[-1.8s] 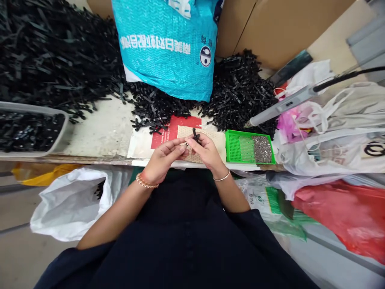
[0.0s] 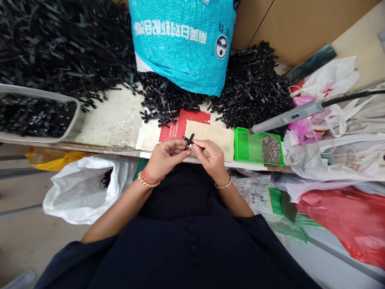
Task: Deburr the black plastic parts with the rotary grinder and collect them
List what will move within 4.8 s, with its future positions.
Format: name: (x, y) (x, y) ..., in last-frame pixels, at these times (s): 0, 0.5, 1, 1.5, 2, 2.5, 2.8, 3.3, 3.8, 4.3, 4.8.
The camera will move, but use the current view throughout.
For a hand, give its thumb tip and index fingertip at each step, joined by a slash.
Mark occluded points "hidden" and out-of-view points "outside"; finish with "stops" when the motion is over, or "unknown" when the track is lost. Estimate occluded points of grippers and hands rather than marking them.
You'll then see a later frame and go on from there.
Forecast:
black plastic cross-shaped assembly: (189, 141) (189, 143) (187, 142) (156, 138) (152, 144) (157, 151) (173, 154) (189, 155) (190, 154) (188, 152) (187, 150)
small black plastic link: hidden hidden hidden hidden (160, 129) (168, 119) (166, 135) (184, 138) stops
left hand: (194, 154)/(188, 145) (193, 155)/(187, 146) (191, 152)/(186, 147) (157, 135)/(154, 143) (151, 140)/(153, 143) (154, 150)/(157, 148) (173, 150)/(175, 153) (190, 152)/(187, 155) (191, 152)/(187, 155) (191, 148)/(186, 153) (190, 146)/(183, 148)
right hand: (195, 148)/(191, 145) (194, 149)/(190, 146) (191, 149)/(187, 145) (169, 130)/(166, 125) (157, 132)/(164, 126) (164, 123)/(165, 112) (165, 137)/(169, 128) (184, 138)/(187, 131) (187, 138)/(188, 133) (188, 141)/(190, 132) (188, 140)/(190, 130)

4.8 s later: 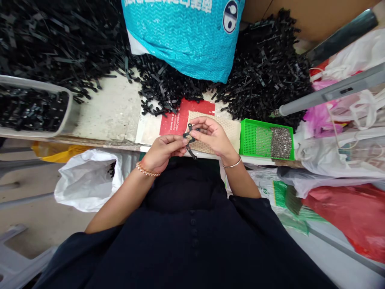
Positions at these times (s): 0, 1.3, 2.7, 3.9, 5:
grey corded rotary tool: (334, 91) hidden (321, 110) (308, 109) (313, 110)
black plastic cross-shaped assembly: (189, 145) (171, 138) (235, 138) stops
small black plastic link: (188, 132) (159, 131) (238, 127) stops
left hand: (192, 141)/(185, 143) (166, 142)/(167, 139) (242, 137)/(238, 134) stops
right hand: (190, 134)/(192, 123) (175, 141)/(180, 131) (301, 104)/(293, 103) (291, 103)/(280, 103) (295, 103)/(273, 96)

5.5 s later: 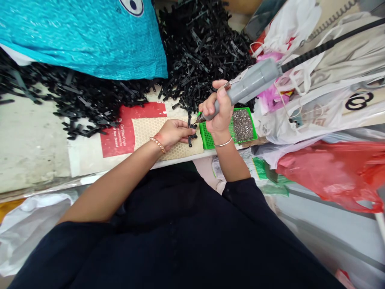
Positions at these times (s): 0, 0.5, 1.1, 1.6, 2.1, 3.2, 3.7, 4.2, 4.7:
grey corded rotary tool: (242, 90) (240, 91) (233, 89) (225, 84) (221, 82) (253, 87) (251, 87) stops
right hand: (221, 87)/(204, 84) (218, 85)/(208, 86) (210, 88)/(206, 91) (198, 88)/(194, 94) (222, 66)/(221, 80) (237, 85)/(230, 88) (234, 85)/(229, 88) (233, 85)/(228, 87) (231, 87)/(228, 90)

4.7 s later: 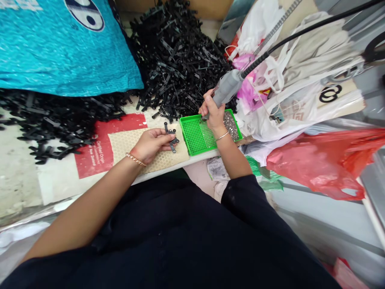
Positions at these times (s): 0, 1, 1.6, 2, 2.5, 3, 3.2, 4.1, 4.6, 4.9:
grey corded rotary tool: (224, 91) (208, 107) (207, 108) (203, 110) (195, 107) (217, 99) (232, 90) (224, 91) (235, 92) (206, 97)
right hand: (206, 92)/(205, 95) (187, 102)/(180, 108) (185, 105)/(182, 109) (178, 115)/(178, 114) (170, 120)/(172, 118) (191, 105)/(188, 102) (214, 86)/(211, 89) (207, 92)/(206, 94) (218, 87)/(213, 86) (188, 91)/(179, 92)

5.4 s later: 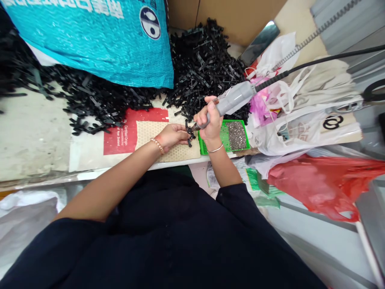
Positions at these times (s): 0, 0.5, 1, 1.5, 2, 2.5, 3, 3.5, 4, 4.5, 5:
grey corded rotary tool: (226, 104) (226, 104) (227, 106) (228, 106) (229, 107) (226, 107) (220, 102) (217, 132) (225, 138) (219, 136) (213, 137)
left hand: (194, 138)/(190, 134) (194, 138)/(191, 134) (194, 138)/(191, 134) (194, 138)/(191, 133) (194, 138)/(191, 134) (194, 138)/(191, 133) (194, 139)/(190, 134) (195, 136)/(190, 131) outside outside outside
right hand: (212, 96)/(202, 97) (210, 99)/(203, 98) (213, 100)/(205, 103) (212, 101)/(206, 104) (214, 99)/(206, 104) (210, 103)/(203, 105) (197, 108)/(193, 109) (219, 122)/(218, 116) (215, 133)/(218, 127) (218, 128)/(220, 122) (215, 130)/(216, 121)

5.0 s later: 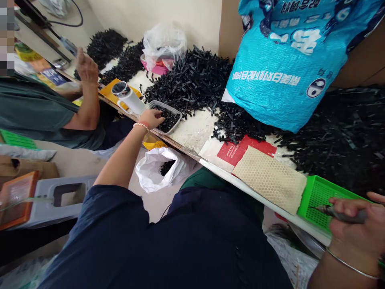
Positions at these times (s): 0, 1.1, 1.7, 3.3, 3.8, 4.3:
grey corded rotary tool: (361, 216) (382, 177) stops
thin black plastic strip: hidden hidden hidden hidden (212, 112) (218, 139)
left hand: (164, 119)/(163, 116) (196, 112)/(199, 112) (165, 122)/(165, 122) (197, 124)/(201, 122) (212, 115)/(211, 111) (217, 141)/(220, 139)

